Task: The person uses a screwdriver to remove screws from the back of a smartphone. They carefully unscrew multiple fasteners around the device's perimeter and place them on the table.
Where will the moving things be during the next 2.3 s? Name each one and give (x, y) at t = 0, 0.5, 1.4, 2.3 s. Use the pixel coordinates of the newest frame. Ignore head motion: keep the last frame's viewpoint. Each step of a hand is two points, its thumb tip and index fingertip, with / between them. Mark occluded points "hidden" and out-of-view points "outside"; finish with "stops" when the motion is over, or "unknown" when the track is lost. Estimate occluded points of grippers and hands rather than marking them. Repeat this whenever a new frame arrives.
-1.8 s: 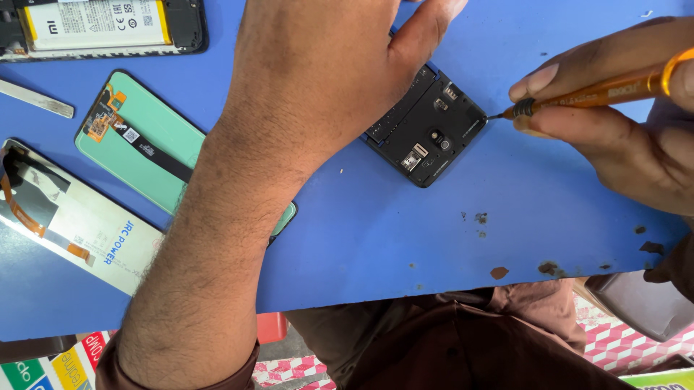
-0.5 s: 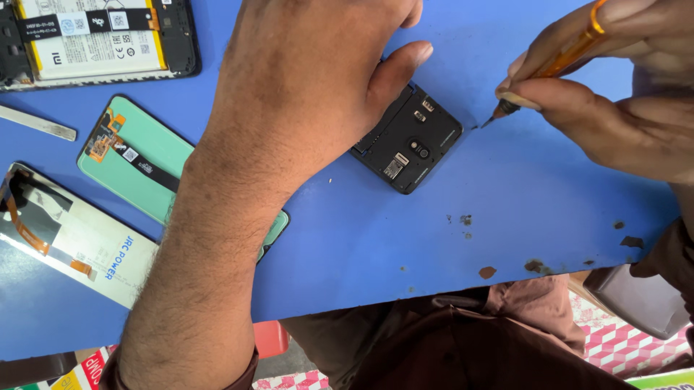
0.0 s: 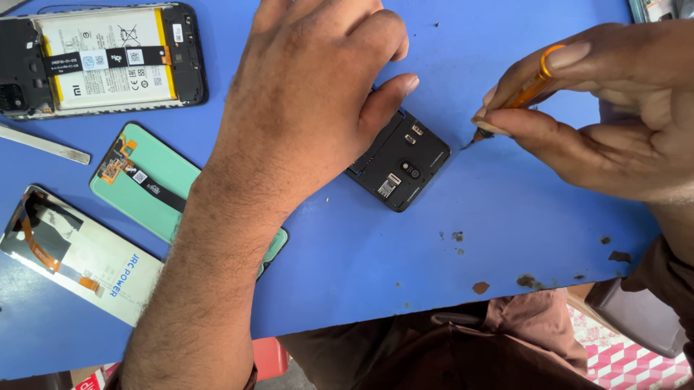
orange precision screwdriver: (518, 97) (569, 61) (592, 46) (642, 83)
left hand: (413, 84)/(386, 58) (442, 125)/(427, 92) (462, 131)/(453, 120) (477, 121)/(489, 110)
right hand: (497, 110)/(539, 38) (531, 71)/(542, 57) (591, 53)/(569, 67) outside/(682, 63)

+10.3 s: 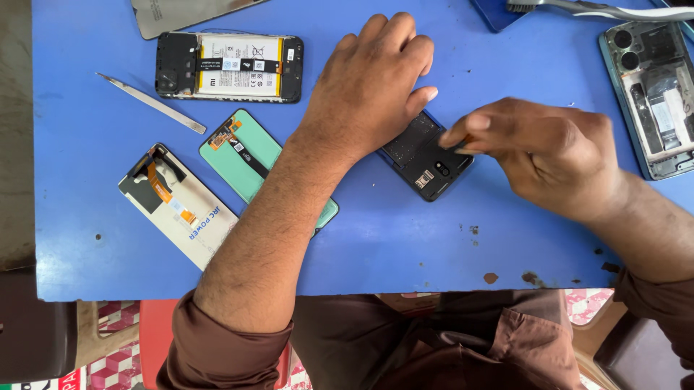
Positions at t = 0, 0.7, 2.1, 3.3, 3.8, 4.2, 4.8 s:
orange precision screwdriver: (466, 141) (485, 132) (477, 114) (477, 118) (496, 116) (496, 104) (512, 101)
left hand: (432, 96)/(413, 77) (425, 152)/(425, 84) (442, 181)/(449, 73) (446, 180)/(454, 72) (438, 176)/(450, 83) (432, 173)/(448, 79) (413, 180)/(450, 86)
right hand: (459, 149)/(476, 107) (471, 136)/(483, 89) (471, 130)/(508, 78) (465, 138)/(493, 93) (483, 131)/(513, 85) (471, 127)/(521, 81) (496, 114)/(531, 70)

